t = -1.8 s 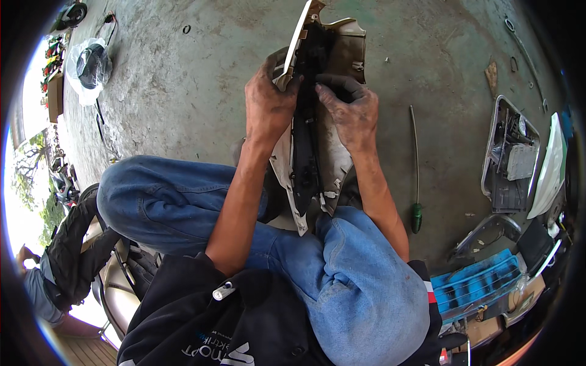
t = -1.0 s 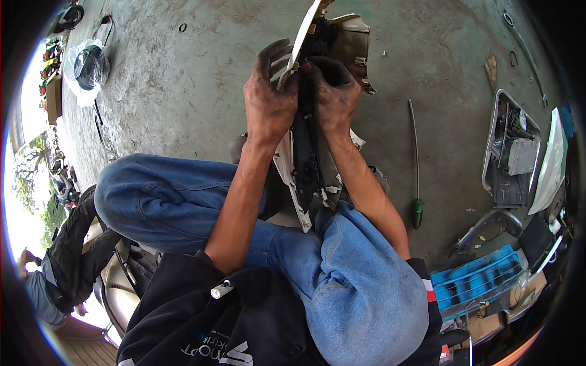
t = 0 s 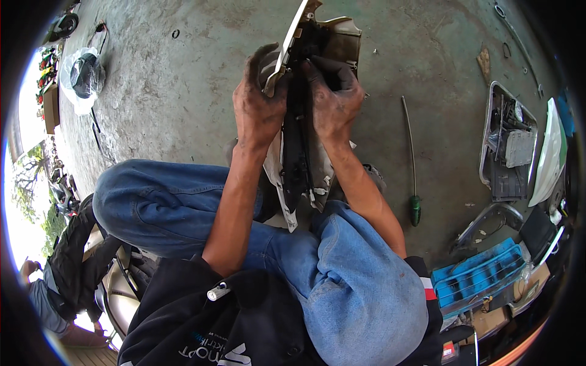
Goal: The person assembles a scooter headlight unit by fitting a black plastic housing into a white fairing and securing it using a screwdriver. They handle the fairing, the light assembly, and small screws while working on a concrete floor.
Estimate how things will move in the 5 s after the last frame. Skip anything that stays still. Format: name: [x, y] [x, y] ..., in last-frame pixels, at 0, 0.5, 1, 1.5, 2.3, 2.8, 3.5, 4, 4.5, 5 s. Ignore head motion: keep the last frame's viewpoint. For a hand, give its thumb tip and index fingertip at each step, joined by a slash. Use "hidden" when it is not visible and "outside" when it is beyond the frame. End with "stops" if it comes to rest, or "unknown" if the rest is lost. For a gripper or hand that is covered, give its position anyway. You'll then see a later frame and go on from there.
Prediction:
white scooter fairing with black housing: [299, 117] [315, 111] [314, 113] [314, 112] [315, 112] [314, 111] [320, 110] [317, 107] [312, 110] [308, 111]
long green-handled screwdriver: [413, 162] [413, 162] [413, 162] [413, 162] [413, 162] [413, 162] [413, 162] [416, 166] [418, 136] [413, 122]
left hand: [286, 75]/[274, 47] [296, 78]/[287, 53] [295, 82]/[291, 51] [295, 83]/[291, 51] [297, 82]/[293, 51] [293, 82]/[287, 51] [295, 77]/[288, 51] [297, 71]/[292, 44] stops
right hand: [309, 64]/[315, 61] [353, 45]/[344, 28] [354, 38]/[343, 24] [347, 44]/[340, 29] [353, 43]/[348, 26] [348, 42]/[342, 25] [348, 43]/[345, 23] [406, 213]/[427, 208] [464, 209]/[476, 187] [468, 192]/[476, 166]

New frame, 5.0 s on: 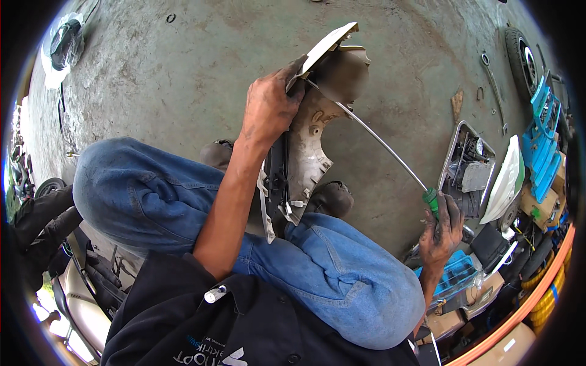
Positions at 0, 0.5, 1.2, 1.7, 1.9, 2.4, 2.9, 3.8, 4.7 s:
white scooter fairing with black housing: [302, 130] [305, 131] [305, 130] [304, 130] [306, 130] [306, 127] [307, 132] [315, 136] [312, 132]
long green-handled screwdriver: [392, 152] [424, 158] [428, 159] [415, 162] [431, 159] [424, 153] [417, 163] [427, 185] [424, 168]
left hand: [300, 90]/[302, 59] [303, 90]/[305, 61] [297, 88]/[300, 61] [301, 84]/[302, 59] [304, 83]/[304, 60] [302, 82]/[306, 55] [296, 90]/[311, 58] [295, 99]/[316, 71] [300, 93]/[317, 66]
right hand: [431, 212]/[441, 193] [474, 228]/[490, 218] [483, 239]/[507, 218] [459, 245]/[481, 227] [478, 234]/[498, 208] [473, 236]/[493, 206] [472, 229]/[485, 213] [441, 252]/[474, 221] [465, 241]/[458, 224]

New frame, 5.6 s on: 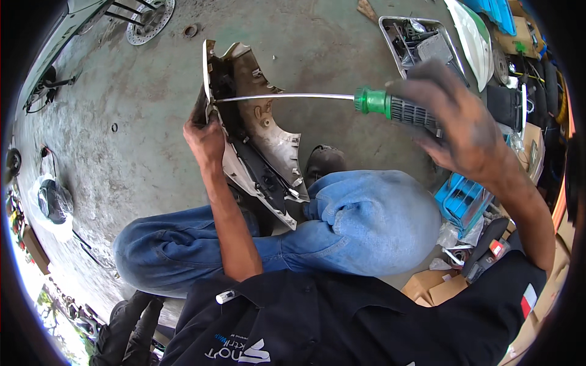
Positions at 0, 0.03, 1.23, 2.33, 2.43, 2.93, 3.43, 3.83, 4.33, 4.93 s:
white scooter fairing with black housing: [249, 128] [250, 129] [253, 136] [250, 138] [249, 140] [248, 139] [250, 143] [249, 139] [250, 143] [251, 149]
long green-handled screwdriver: [334, 96] [335, 100] [341, 92] [345, 66] [345, 66] [340, 65] [343, 58] [335, 47] [327, 49] [330, 58]
left hand: [213, 109]/[205, 96] [213, 110]/[205, 95] [215, 117]/[204, 97] [211, 78]/[204, 68] [210, 80]/[202, 68] [206, 80]/[198, 68] [216, 79]/[207, 67] [215, 79]/[205, 67] [217, 83]/[209, 67] [222, 84]/[215, 66]
right hand: [400, 112]/[400, 94] [400, 123]/[399, 97] [415, 103]/[419, 68] [422, 102]/[414, 65] [421, 101]/[413, 64] [416, 99]/[408, 63] [422, 85]/[432, 26] [434, 74]/[441, 21] [430, 64]/[431, 28] [418, 94]/[421, 49]

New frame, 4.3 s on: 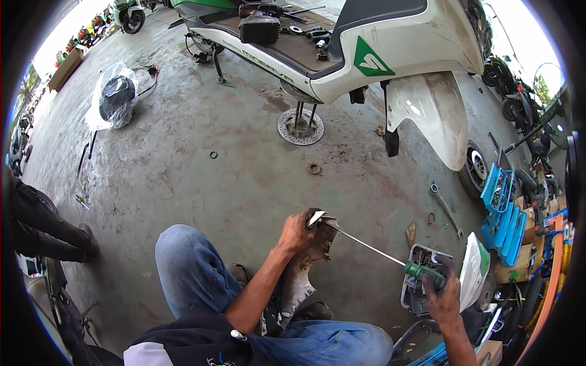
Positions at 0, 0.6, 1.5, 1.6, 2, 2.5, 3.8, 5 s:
right hand: [425, 281]/[436, 264] [412, 292]/[425, 273] [408, 290]/[421, 273] [404, 291]/[419, 268] [404, 284]/[421, 264] [399, 296]/[403, 276] [409, 288]/[413, 278] [402, 292]/[414, 275]

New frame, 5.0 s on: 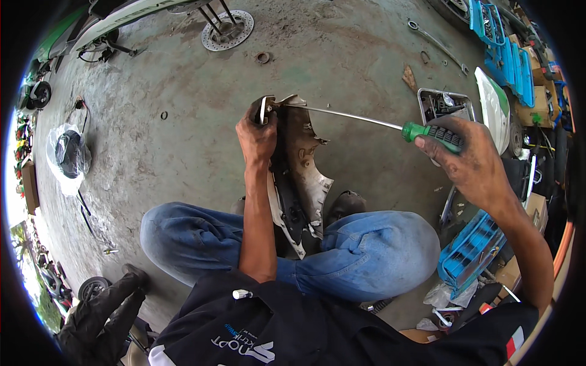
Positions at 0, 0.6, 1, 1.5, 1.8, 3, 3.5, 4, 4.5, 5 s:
white scooter fairing with black housing: [295, 169] [295, 172] [295, 174] [295, 173] [296, 166] [276, 158] [274, 154] [272, 152] [281, 150] [281, 150]
long green-handled screwdriver: [380, 123] [396, 99] [399, 106] [392, 109] [414, 117] [388, 152] stops
small metal screw: [329, 105] [329, 105] [329, 105] [329, 105] [329, 105] hidden [316, 158] [316, 155] hidden hidden
left hand: [274, 113]/[269, 99] [282, 110]/[276, 96] [272, 108]/[268, 93] [271, 108]/[267, 94] [268, 106]/[259, 97] [204, 140]/[211, 129] [205, 137]/[212, 126] stops
right hand: [427, 157]/[433, 128] [459, 128]/[451, 93] [451, 123]/[455, 114] [437, 134]/[440, 108] [475, 158]/[479, 128] [329, 110]/[329, 106] [313, 161]/[310, 158] [312, 161]/[313, 157] [309, 162]/[313, 160] [305, 159]/[310, 159]

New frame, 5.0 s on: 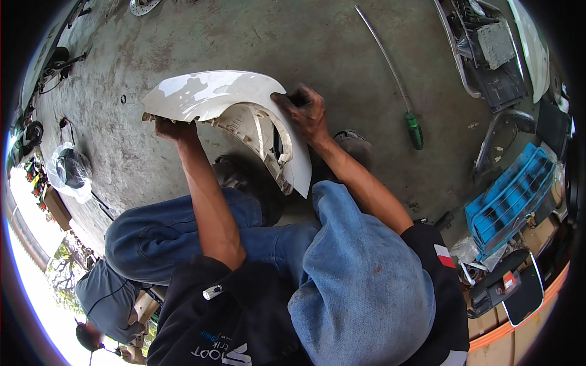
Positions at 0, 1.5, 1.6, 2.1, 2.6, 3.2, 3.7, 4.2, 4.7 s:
white scooter fairing with black housing: [245, 95] [249, 84] [248, 83] [252, 87] [253, 88] [255, 87] [254, 87] [249, 93] [256, 83]
long green-handled screwdriver: [396, 76] [392, 84] [388, 86] [382, 89] [388, 71] [386, 68] [396, 58] [402, 51] [394, 76]
small metal screw: hidden hidden [265, 89] [273, 92] [274, 93] stops
left hand: [156, 110]/[162, 94] [273, 88]/[251, 84] [276, 93]/[255, 85] [279, 102]/[255, 92] [280, 104]/[255, 91] [281, 105]/[255, 92] [286, 109]/[262, 91] [279, 109]/[255, 91] [295, 109]/[262, 92]
right hand: [275, 101]/[286, 98] [453, 124]/[442, 98] [453, 122]/[437, 96] [447, 113]/[425, 89] [461, 89]/[428, 65] [457, 81]/[424, 60] [458, 50]/[445, 1] [473, 70]/[466, 11] [474, 84]/[473, 52]

